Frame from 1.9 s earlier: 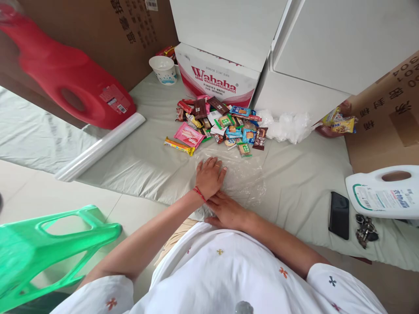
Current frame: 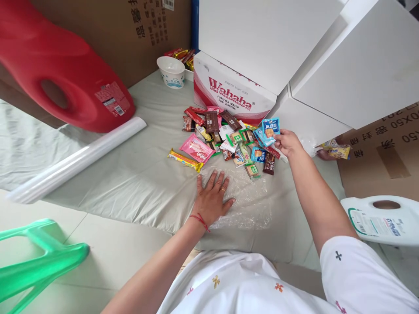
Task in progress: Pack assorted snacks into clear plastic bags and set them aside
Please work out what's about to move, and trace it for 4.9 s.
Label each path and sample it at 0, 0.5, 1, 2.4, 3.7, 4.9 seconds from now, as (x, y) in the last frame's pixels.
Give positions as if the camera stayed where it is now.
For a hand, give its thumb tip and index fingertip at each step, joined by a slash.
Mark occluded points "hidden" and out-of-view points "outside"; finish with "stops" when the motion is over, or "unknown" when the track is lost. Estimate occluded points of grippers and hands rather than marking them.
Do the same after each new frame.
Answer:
clear plastic sheet: (244, 201) (244, 201) (244, 201) (242, 204) (232, 207) (239, 200)
light blue cracker packet: (270, 129) (262, 137) (263, 134) (233, 197) (227, 198) (230, 189)
left hand: (235, 199)/(230, 179) (234, 199)/(230, 179) (237, 201)/(231, 179) (223, 199)/(228, 182) (202, 198)/(208, 200) (228, 205)/(237, 198)
right hand: (268, 139)/(274, 137) (261, 143)/(270, 138) (263, 139)/(271, 136) (228, 178)/(230, 174) (226, 210)/(225, 195) (235, 206)/(226, 203)

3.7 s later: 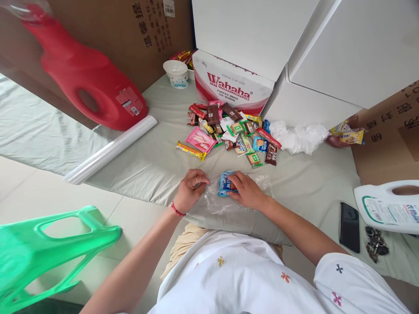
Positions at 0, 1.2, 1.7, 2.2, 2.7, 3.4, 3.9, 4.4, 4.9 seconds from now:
clear plastic sheet: (234, 192) (241, 186) (243, 189) (235, 183) (227, 179) (230, 179) (240, 179) (230, 180) (235, 179)
light blue cracker packet: (228, 183) (231, 175) (232, 176) (229, 176) (227, 179) (232, 180) (234, 181) (232, 182) (224, 183)
left hand: (205, 182)/(210, 184) (229, 189)/(238, 183) (224, 192)/(234, 189) (217, 187)/(228, 176) (213, 188)/(220, 175) (226, 187)/(230, 174) (227, 187)/(231, 175) (225, 187)/(229, 175) (210, 182)/(207, 183)
right hand: (228, 194)/(227, 181) (236, 190)/(228, 188) (250, 203)/(243, 199) (239, 177)/(236, 176) (227, 170)/(228, 170) (238, 175)/(238, 171) (266, 175)/(267, 175) (241, 177)/(234, 174) (227, 187)/(223, 175)

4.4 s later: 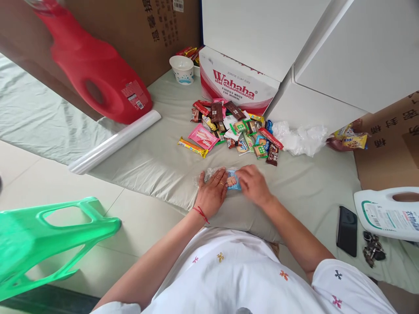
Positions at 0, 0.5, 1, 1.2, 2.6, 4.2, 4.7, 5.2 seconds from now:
clear plastic sheet: (230, 178) (235, 177) (239, 177) (236, 177) (226, 173) (269, 192) (362, 134) hidden
light blue cracker packet: (232, 180) (224, 181) (231, 178) (235, 180) (229, 174) (273, 193) (367, 135) hidden
left hand: (226, 185)/(230, 173) (211, 179)/(207, 180) (226, 177)/(232, 179) (226, 181)/(233, 177) unknown
right hand: (242, 176)/(235, 172) (227, 185)/(223, 173) (229, 185)/(226, 169) (246, 176)/(245, 167) (218, 198)/(213, 186) (278, 203)/(277, 212) (354, 137)/(350, 147) (313, 135)/(318, 136)

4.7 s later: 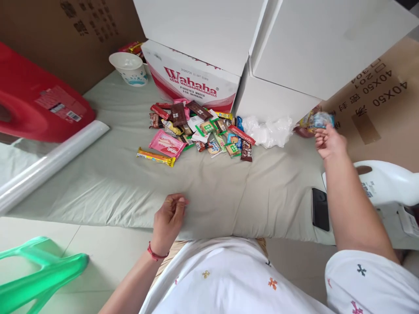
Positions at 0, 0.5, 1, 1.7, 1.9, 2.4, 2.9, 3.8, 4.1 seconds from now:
small crumpled plastic bag: hidden hidden (233, 167) (214, 182) (216, 180) (242, 173) (240, 171) (209, 175) (261, 166)
white patterned paper cup: (130, 69) (130, 69) (130, 69) (130, 69) (130, 69) (130, 69) (124, 64) (206, 170) (233, 145)
left hand: (182, 198)/(183, 199) (180, 202)/(182, 204) (219, 174)/(223, 184) (210, 175)/(206, 189) (210, 179)/(211, 189) (120, 106)/(118, 106) (130, 70)/(132, 72) (195, 182)/(206, 181) (218, 155)/(226, 154)
right hand: (313, 125)/(311, 134) (280, 127)/(285, 127) (240, 174)/(236, 172) (231, 179)/(232, 181) (215, 188)/(218, 190) (241, 181)/(242, 182) (239, 181)/(239, 180) (209, 179)/(206, 167) (256, 168)/(261, 159)

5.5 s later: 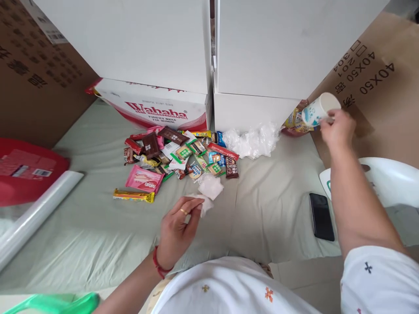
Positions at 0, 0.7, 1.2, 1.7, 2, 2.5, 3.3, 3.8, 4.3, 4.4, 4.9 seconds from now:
folded clear plastic bag: (202, 204) (203, 206) (203, 206) (203, 206) (203, 206) (203, 206) (198, 206) (195, 206) (192, 207) (197, 208) (207, 210)
white square bowl: (101, 98) (101, 98) (98, 110) (95, 122) (82, 137) (167, 127) (248, 196) (303, 151) (302, 140) (304, 140) (302, 144)
bunch of red and yellow snack bars: (92, 89) (92, 89) (91, 101) (91, 112) (82, 130) (136, 137) (192, 145) stops
left hand: (199, 207)/(207, 204) (101, 140)/(108, 138) unknown

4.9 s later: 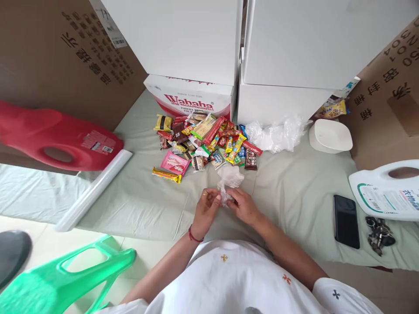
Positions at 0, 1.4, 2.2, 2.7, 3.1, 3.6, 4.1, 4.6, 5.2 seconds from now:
folded clear plastic bag: (225, 194) (229, 196) (228, 204) (225, 201) (221, 199) (230, 205) (229, 204) (233, 207) (236, 207)
left hand: (223, 196)/(220, 195) (220, 202)/(220, 207) (226, 204)/(222, 208) (208, 193)/(207, 199) (205, 191)/(210, 201) (223, 203)/(220, 205) (211, 204)/(209, 203) (218, 218)/(210, 209) (231, 222)/(230, 225)
right hand: (226, 202)/(221, 192) (234, 203)/(233, 204) (231, 214)/(232, 206) (257, 194)/(260, 195) (233, 210)/(231, 212) (237, 206)/(240, 206) (256, 206)/(255, 204) (251, 210)/(255, 211) (252, 212)/(257, 216)

